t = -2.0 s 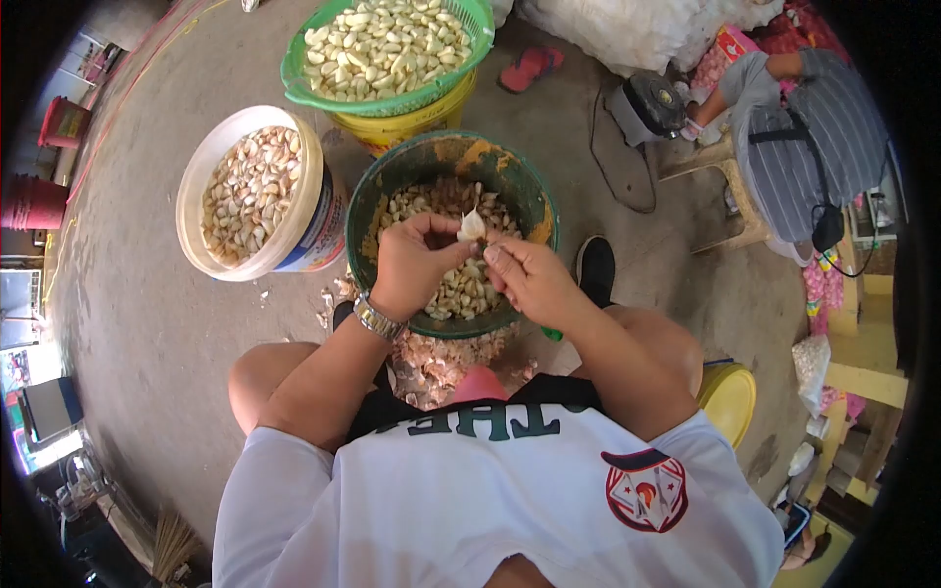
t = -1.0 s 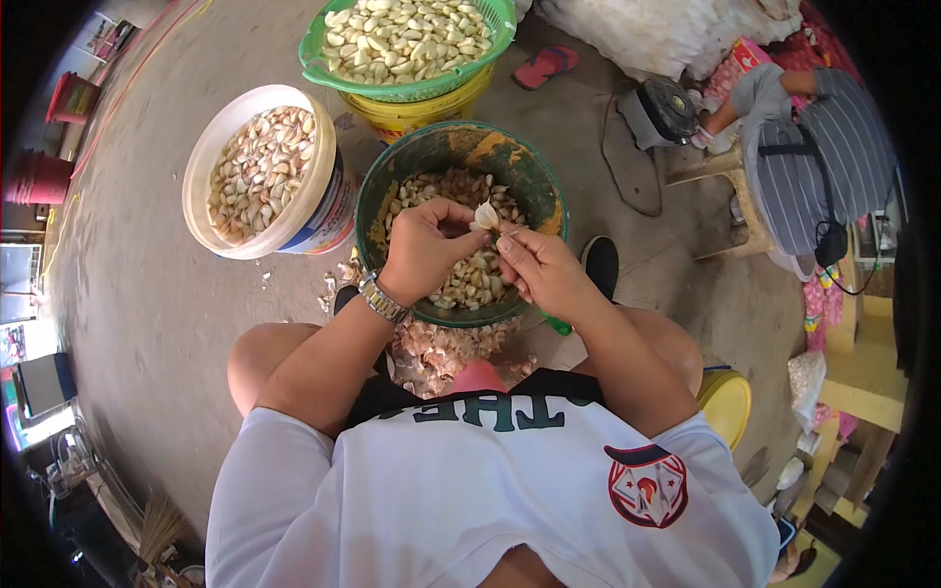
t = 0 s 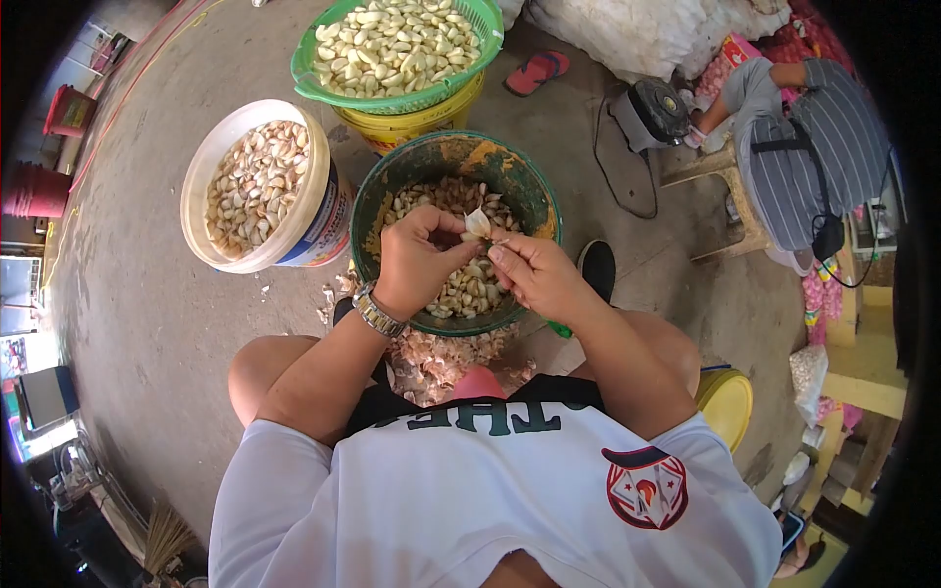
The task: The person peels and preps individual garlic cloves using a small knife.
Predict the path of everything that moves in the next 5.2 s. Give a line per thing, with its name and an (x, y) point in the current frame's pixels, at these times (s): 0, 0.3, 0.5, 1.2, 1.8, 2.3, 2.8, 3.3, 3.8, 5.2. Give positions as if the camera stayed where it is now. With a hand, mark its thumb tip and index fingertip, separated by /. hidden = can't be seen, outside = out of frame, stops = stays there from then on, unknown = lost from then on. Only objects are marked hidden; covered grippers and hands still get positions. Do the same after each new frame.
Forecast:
small green knife: (556, 326) (537, 318) (532, 291) (534, 293) (537, 295) (476, 366) (490, 356) (493, 353) (493, 354) (515, 278)
left hand: (474, 245)/(460, 230) (475, 244)/(466, 226) (469, 242)/(472, 215) (446, 224)/(460, 210) (458, 239)/(478, 232) (419, 72)/(414, 52) (478, 258)/(480, 237) (499, 281)/(505, 267) (484, 258)/(490, 245) (454, 229)/(461, 212)
right hand: (493, 254)/(478, 247) (494, 245)/(482, 252) (511, 228)/(497, 241) (475, 308)/(471, 287) (512, 249)/(492, 242) (490, 374)/(494, 368) (503, 369)/(501, 355) (505, 365)/(503, 352) (504, 366)/(505, 353) (493, 234)/(475, 218)

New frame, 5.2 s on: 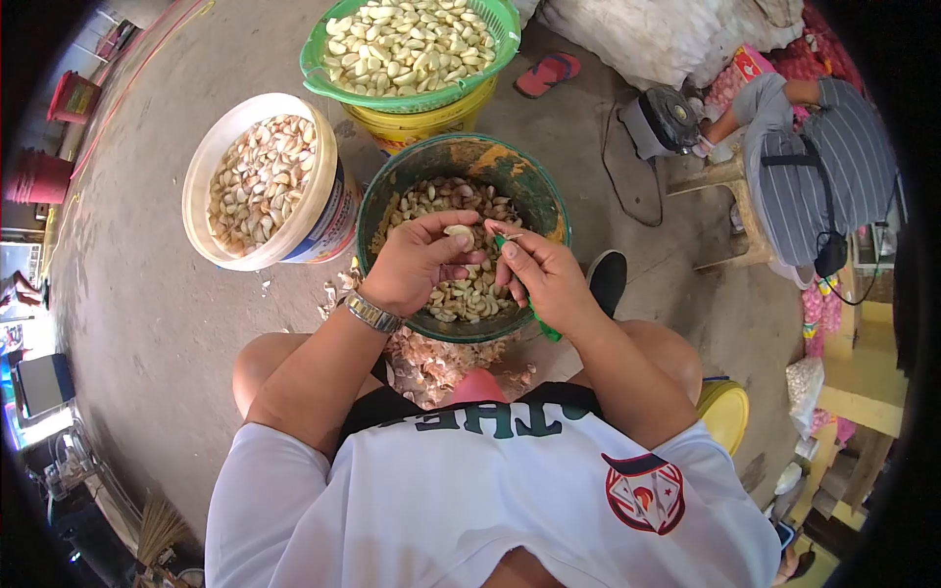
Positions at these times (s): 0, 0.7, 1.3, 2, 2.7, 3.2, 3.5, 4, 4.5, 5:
small green knife: (526, 291) (523, 300) (531, 295) (548, 281) (474, 374) (490, 323) (501, 285) (525, 306) (496, 243) (525, 314)
garlic clove: (460, 235) (475, 238) (479, 229) (475, 221) hidden hidden hidden hidden hidden hidden
garlic clove: hidden hidden hidden hidden hidden hidden (483, 213) (473, 229) stops
left hand: (466, 238)/(474, 221) (481, 245)/(476, 237) (477, 236)/(482, 226) (456, 212)/(484, 210) (455, 69)/(438, 48) (455, 226)/(456, 217) (479, 210)/(481, 210) (474, 241)/(473, 228) (476, 244)/(472, 229) (471, 231)/(477, 224)
right hand: (506, 246)/(488, 228) (500, 253)/(486, 233) (522, 231)/(513, 255) (557, 212)/(534, 205) (482, 383)/(487, 374) (494, 368)/(497, 358) (497, 296)/(500, 300) (501, 255)/(484, 266) (491, 250)/(479, 233) (497, 243)/(480, 237)

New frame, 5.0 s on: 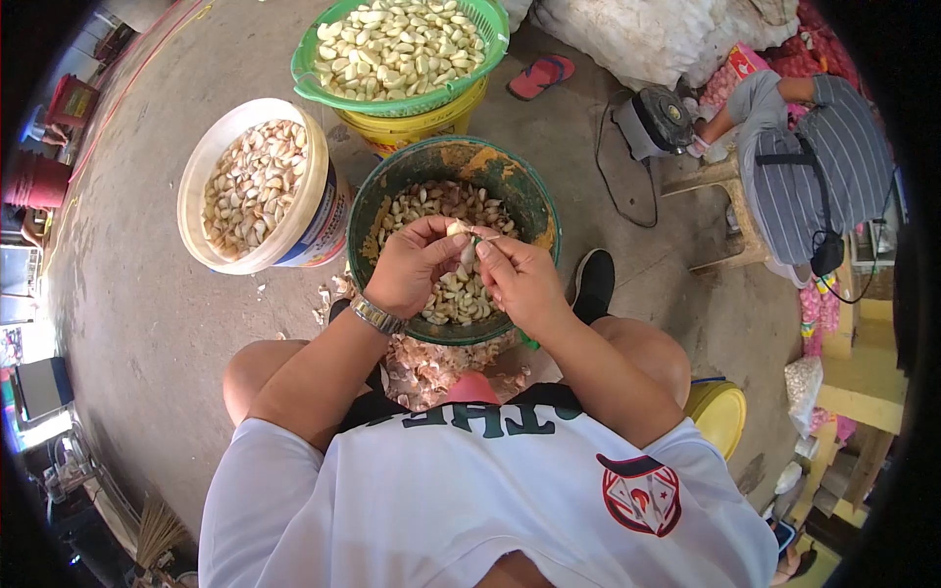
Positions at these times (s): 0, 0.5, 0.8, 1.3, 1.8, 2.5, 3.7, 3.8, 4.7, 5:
garlic clove: (457, 231) (456, 240) (458, 244) (470, 234) (459, 226) (443, 213) hidden hidden hidden hidden
left hand: (457, 233)/(463, 226) (458, 244)/(453, 246) (460, 255)/(455, 252) (466, 236)/(470, 225) (440, 219)/(445, 213) (427, 210)/(434, 210) (443, 263)/(443, 263) (449, 244)/(454, 242) (457, 251)/(444, 239) (464, 245)/(457, 238)
right hand: (482, 245)/(467, 240) (478, 258)/(465, 238) (476, 255)/(464, 241) (499, 233)/(478, 242) (499, 236)/(492, 266) (449, 373)/(440, 353) (500, 250)/(484, 249) (500, 251)/(486, 250) (475, 253)/(459, 242) (490, 244)/(469, 239)

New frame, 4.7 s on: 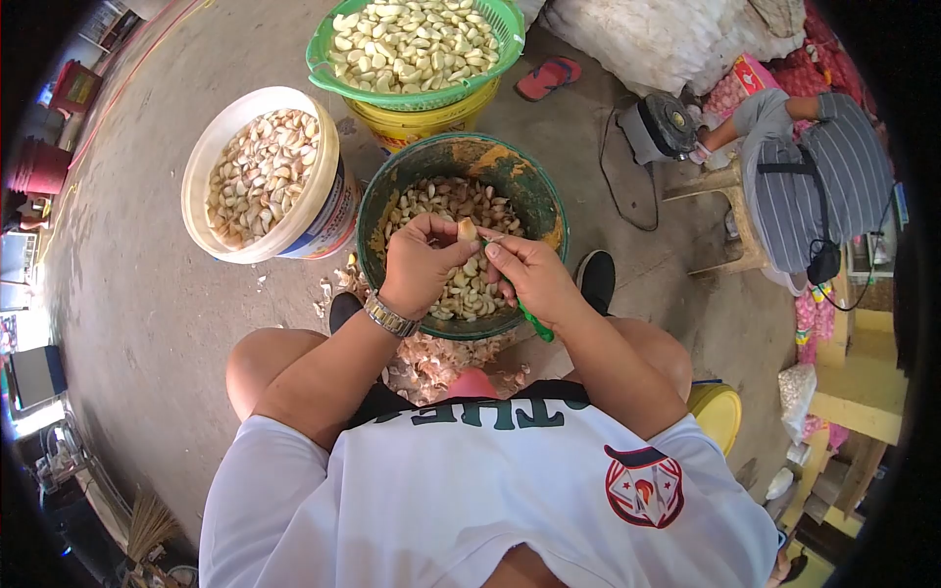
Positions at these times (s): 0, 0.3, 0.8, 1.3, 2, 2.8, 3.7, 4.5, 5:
small green knife: (520, 304) (524, 295) (533, 324) (528, 298) (527, 292) (540, 283) hidden (543, 330) (527, 296)
garlic clove: (466, 231) (477, 230) (475, 230) (486, 230) (476, 233) (488, 236) (473, 224) (490, 244) (486, 239)
left hand: (473, 245)/(459, 233) (480, 239)/(474, 232) (483, 237)/(484, 229) (476, 241)/(484, 225) (464, 225)/(471, 225) (477, 238)/(491, 222) (470, 234)/(474, 223) (491, 256)/(485, 246) (486, 249)/(484, 242)
right hand: (491, 247)/(474, 236) (507, 239)/(485, 234) (498, 253)/(486, 242) (512, 235)/(497, 221) (509, 239)/(489, 233) (545, 220)/(513, 211) (493, 309)/(471, 287) (504, 248)/(489, 234) (506, 247)/(502, 221)

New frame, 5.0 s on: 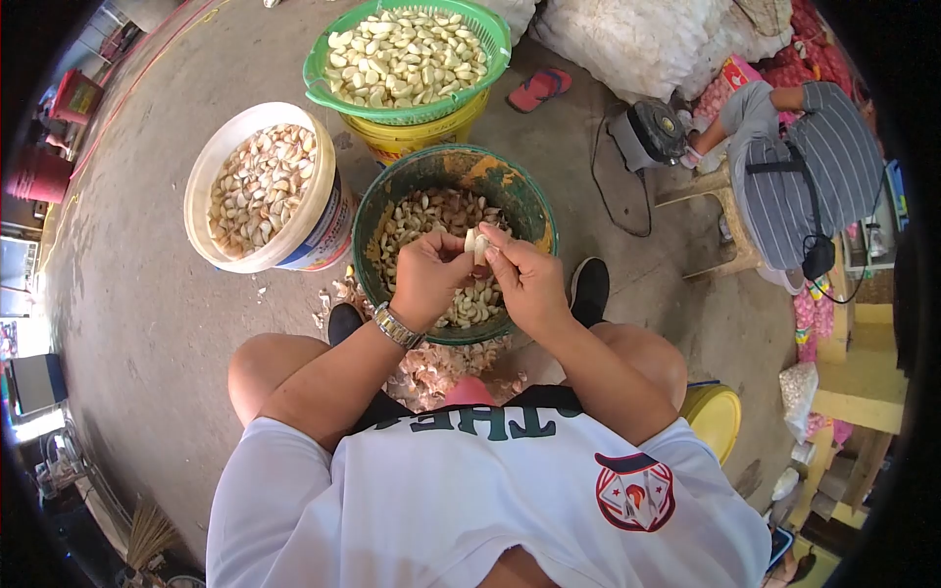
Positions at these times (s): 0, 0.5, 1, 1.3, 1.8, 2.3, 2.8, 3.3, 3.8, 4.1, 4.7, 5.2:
small green knife: (513, 297) (494, 259) (485, 260) (530, 290) (491, 264) (523, 325) (543, 366) (559, 368) (556, 372) (461, 363) (515, 308) (519, 327)
garlic clove: (473, 244) (470, 247) (459, 238) (459, 240) (460, 237) (449, 220) (438, 204) hidden hidden hidden hidden hidden
garlic clove: hidden hidden hidden hidden hidden hidden hidden hidden hidden (449, 288) (444, 247) (445, 245)
left hand: (474, 254)/(472, 247) (457, 236)/(469, 233) (449, 217)/(466, 236) (447, 217)/(467, 240) (445, 216)/(463, 244) (453, 346)/(445, 344) (430, 217)/(430, 193) (431, 240)/(432, 235) (454, 269)/(448, 267) (440, 284)/(442, 278) (441, 252)/(446, 244) (447, 249)/(450, 242)
right hand: (492, 251)/(488, 227) (492, 267)/(484, 224) (485, 268)/(473, 239) (513, 235)/(493, 223) (487, 265)/(471, 234) (465, 396)/(440, 388) (465, 398)/(472, 385) (473, 382)/(487, 377) (471, 386)/(473, 382) (454, 373)/(456, 359) (476, 260)/(465, 248) (462, 262)/(452, 242)

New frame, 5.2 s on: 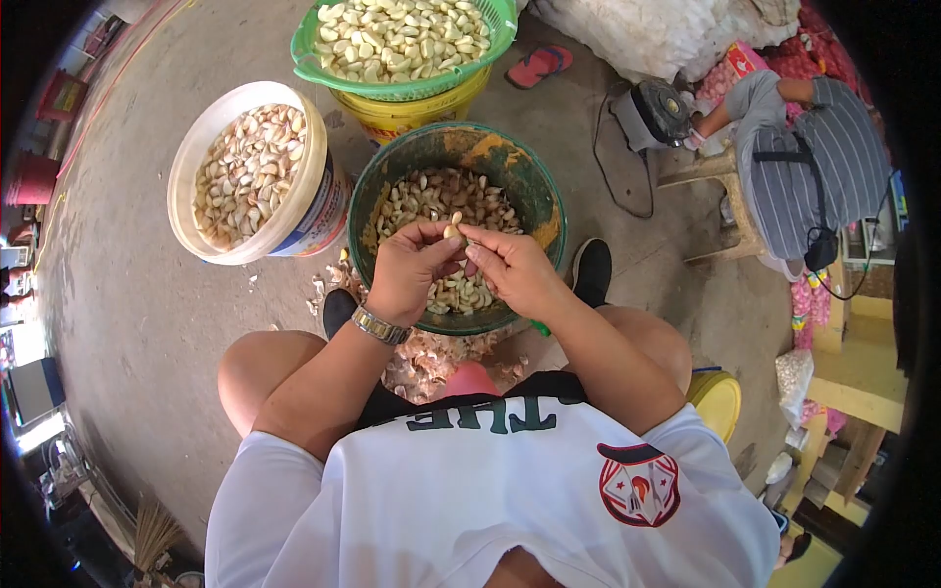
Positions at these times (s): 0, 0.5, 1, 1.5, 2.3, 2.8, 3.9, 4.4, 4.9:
small green knife: (532, 320) (511, 300) (513, 297) (513, 297) (522, 301) (538, 327) (523, 296) (515, 295) (487, 256)
right hand: (470, 251)/(459, 228) (481, 242)/(463, 233) (485, 239)/(469, 220) (483, 240)/(470, 225) (488, 241)/(475, 221) (476, 256)/(465, 226) (501, 243)/(470, 239) (495, 236)/(474, 222) (473, 268)/(467, 227)

